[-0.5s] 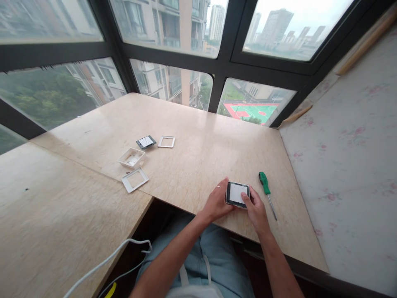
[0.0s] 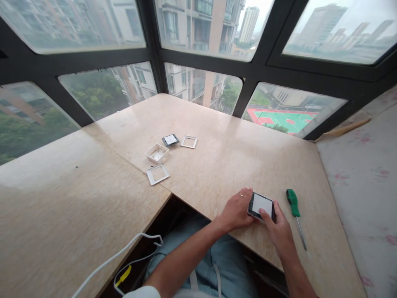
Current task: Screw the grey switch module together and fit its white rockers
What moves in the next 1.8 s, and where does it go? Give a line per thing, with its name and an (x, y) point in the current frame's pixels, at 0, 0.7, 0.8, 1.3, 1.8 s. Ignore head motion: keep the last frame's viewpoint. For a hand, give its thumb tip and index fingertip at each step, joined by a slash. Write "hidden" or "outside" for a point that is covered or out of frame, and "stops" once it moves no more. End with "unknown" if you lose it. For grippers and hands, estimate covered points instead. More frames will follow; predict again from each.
right hand: (261, 206)/(272, 200) (204, 201)/(204, 191) (198, 203)/(195, 194) (166, 185)/(161, 180) (162, 182)/(162, 185)

